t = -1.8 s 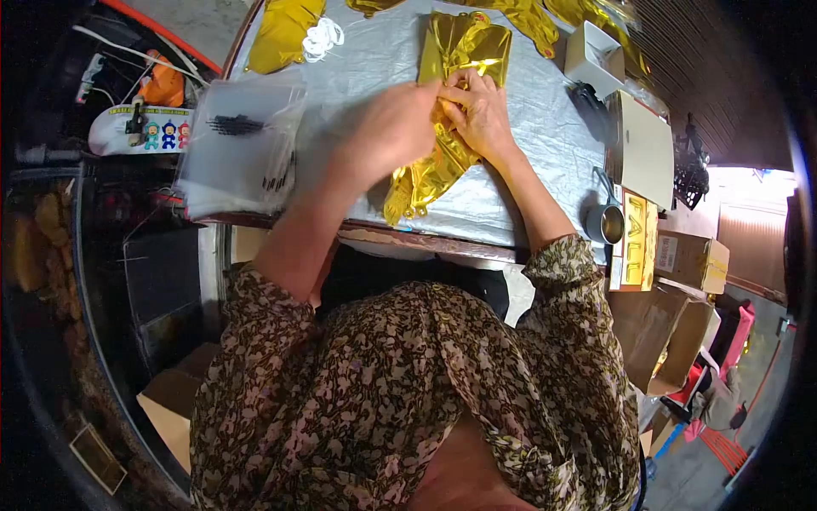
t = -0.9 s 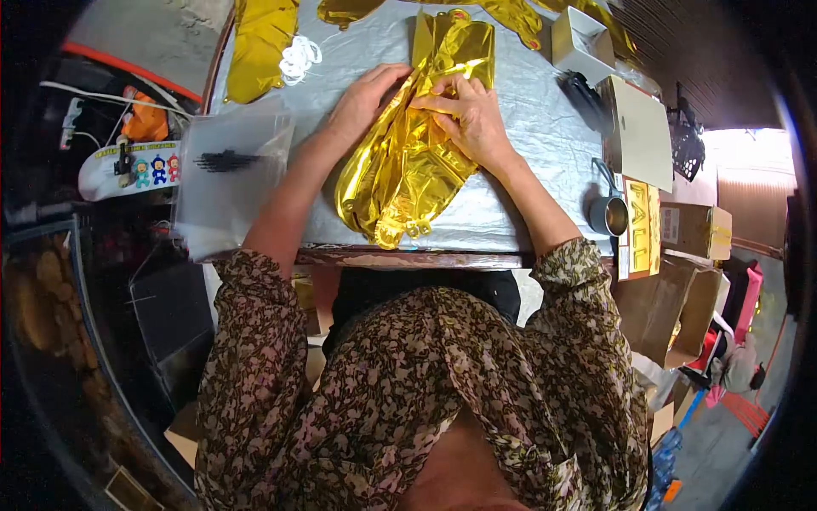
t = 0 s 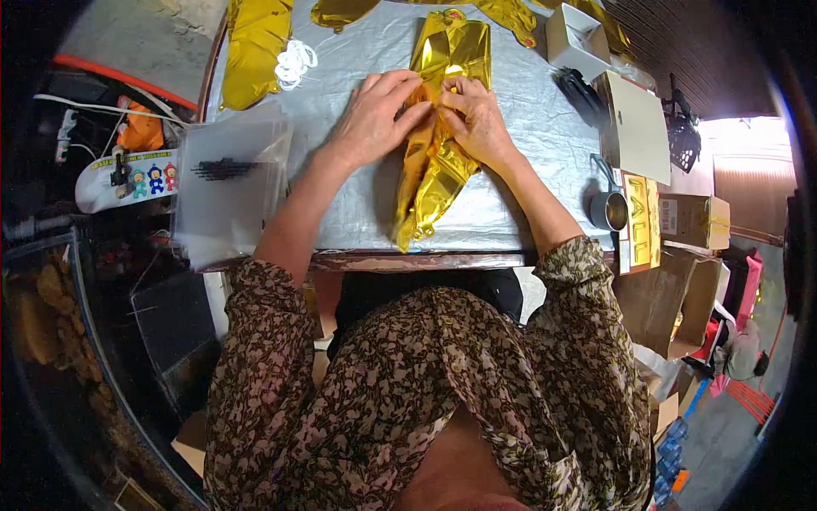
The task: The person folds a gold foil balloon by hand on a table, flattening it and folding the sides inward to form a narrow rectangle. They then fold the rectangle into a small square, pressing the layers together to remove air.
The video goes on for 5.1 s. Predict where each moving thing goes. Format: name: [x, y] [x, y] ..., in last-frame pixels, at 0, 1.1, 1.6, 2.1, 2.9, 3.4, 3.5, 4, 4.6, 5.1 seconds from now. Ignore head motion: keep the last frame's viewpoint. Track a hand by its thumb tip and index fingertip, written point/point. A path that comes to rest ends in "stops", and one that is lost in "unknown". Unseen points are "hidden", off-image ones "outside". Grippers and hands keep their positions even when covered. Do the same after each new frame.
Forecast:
left hand: [424, 109]/[418, 81] [427, 17]/outside [420, 31]/[430, 17] [420, 33]/[414, 24] [421, 63]/[420, 26] [419, 71]/[421, 30] [419, 69]/[420, 27] [441, 226]/[429, 161] [385, 200]/[386, 175] [382, 220]/[381, 204]
right hand: [443, 110]/[438, 101] [454, 103]/[435, 95] [454, 108]/[429, 93] [452, 108]/[429, 94] [446, 109]/[429, 95] [457, 106]/[432, 89] [456, 103]/[432, 89] [451, 98]/[431, 84] stops

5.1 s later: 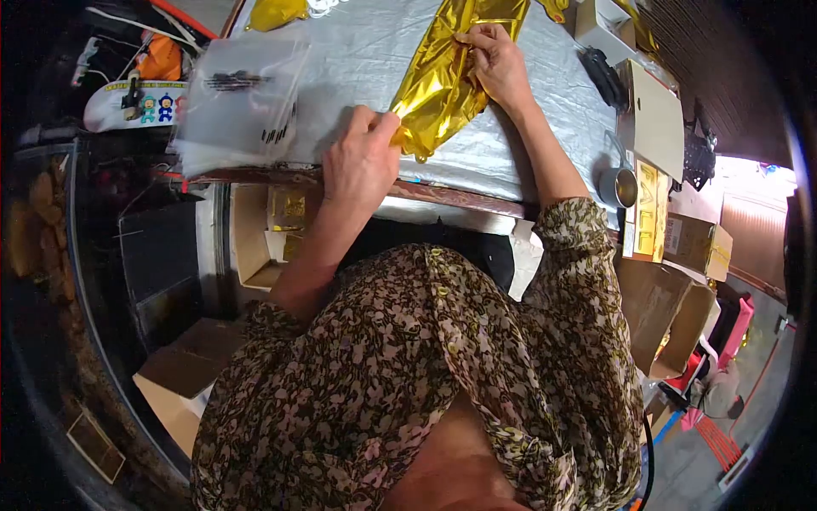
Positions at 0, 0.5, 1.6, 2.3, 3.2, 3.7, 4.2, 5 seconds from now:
left hand: [387, 146]/[389, 127] [421, 80]/[432, 51] [408, 82]/[426, 69] outside outside [446, 15]/outside [449, 50]/outside [431, 154]/[455, 119]

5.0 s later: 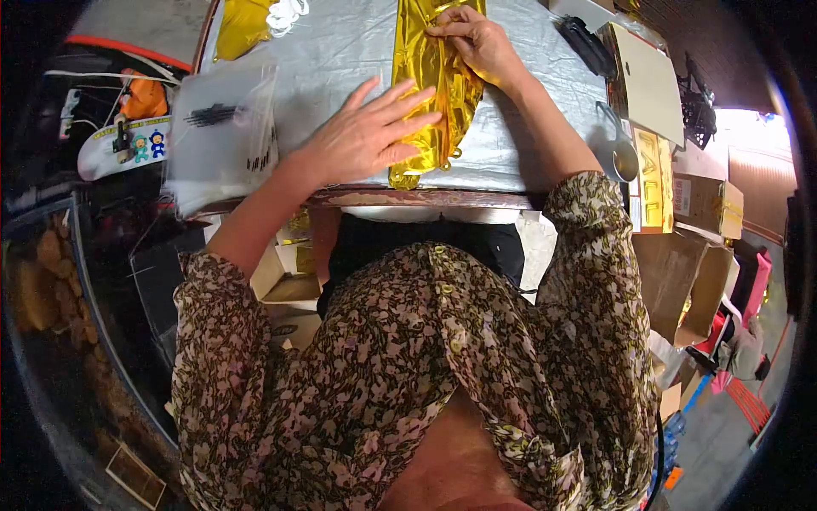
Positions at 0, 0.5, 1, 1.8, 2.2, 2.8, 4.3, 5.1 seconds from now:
gold foil balloon: [437, 74] [436, 76] [441, 73] [446, 55] [444, 74] [447, 64] [449, 20] [454, 13]
left hand: [416, 151]/[436, 113] [377, 69]/[405, 56] [405, 68]/[427, 61] [415, 68]/[429, 52] [397, 75]/[413, 68] [395, 73]/[407, 66] [419, 55]/[405, 48] [429, 54]/[417, 38]
right hand: [451, 37]/[428, 29] [453, 39]/[430, 30] [462, 43]/[436, 31] [492, 79]/[480, 58] [491, 85]/[481, 70] [493, 82]/[486, 69] [492, 63]/[496, 69] [425, 93]/[441, 36]

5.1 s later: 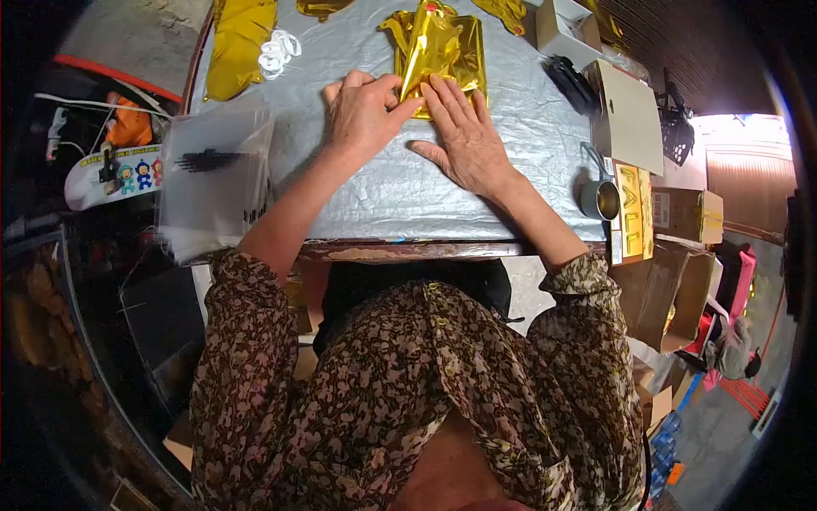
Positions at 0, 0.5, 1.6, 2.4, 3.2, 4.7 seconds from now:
left hand: [415, 103]/[403, 85] [377, 28]/outside [406, 27]/[410, 25] [394, 94]/[381, 93] [394, 109]/[373, 109] [406, 39]/[405, 35]
right hand: [412, 147]/[427, 85] [402, 148]/[412, 82] [394, 147]/[400, 82] [398, 145]/[409, 84] [396, 145]/[411, 86] [395, 144]/[403, 85]

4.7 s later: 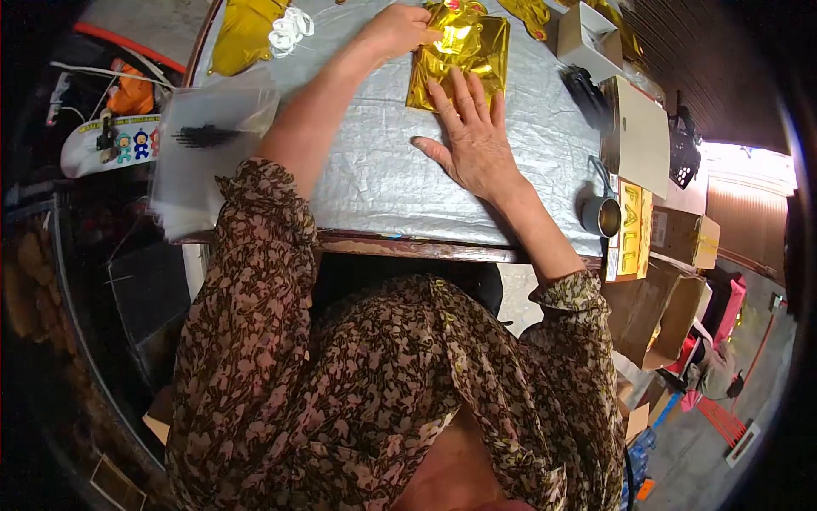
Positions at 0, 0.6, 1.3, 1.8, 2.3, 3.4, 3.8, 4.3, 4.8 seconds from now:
gold foil balloon: [460, 61] [460, 64] [461, 64] [462, 57] [471, 61] [453, 87] [454, 90] stops
left hand: [436, 32]/[434, 28] [445, 30]/[442, 25] [435, 17]/outside [428, 3]/outside [448, 67]/[459, 41] [463, 86]/[462, 56] [480, 120]/[464, 64] [488, 126]/[485, 75] [482, 120]/[479, 73]
right hand: [416, 140]/[431, 82] [411, 145]/[414, 90] unknown

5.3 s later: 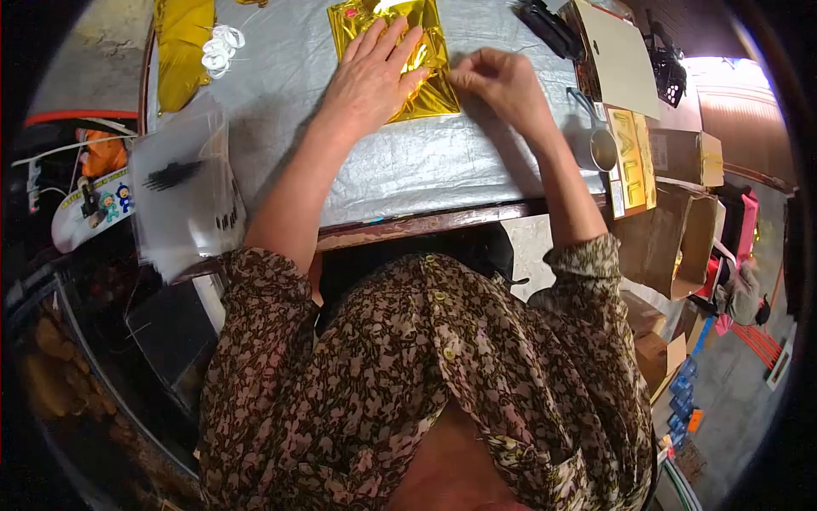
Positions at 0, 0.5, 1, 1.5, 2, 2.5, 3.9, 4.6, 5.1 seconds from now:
left hand: [424, 71]/[416, 27] [425, 68]/[416, 24] [416, 50]/[407, 3] [355, 24]/outside [328, 62]/[348, 48] [345, 43]/[323, 39] [344, 34]/[332, 37] [358, 41]/[357, 32] [356, 44]/[353, 36]
right hand: [455, 75]/[460, 76] [450, 75]/[448, 63] [450, 72]/[436, 60] [448, 76]/[421, 65] [448, 73]/[424, 60] [447, 76]/[422, 60] [444, 23]/[438, 24] [450, 32]/[448, 35] [444, 36]/[448, 41]

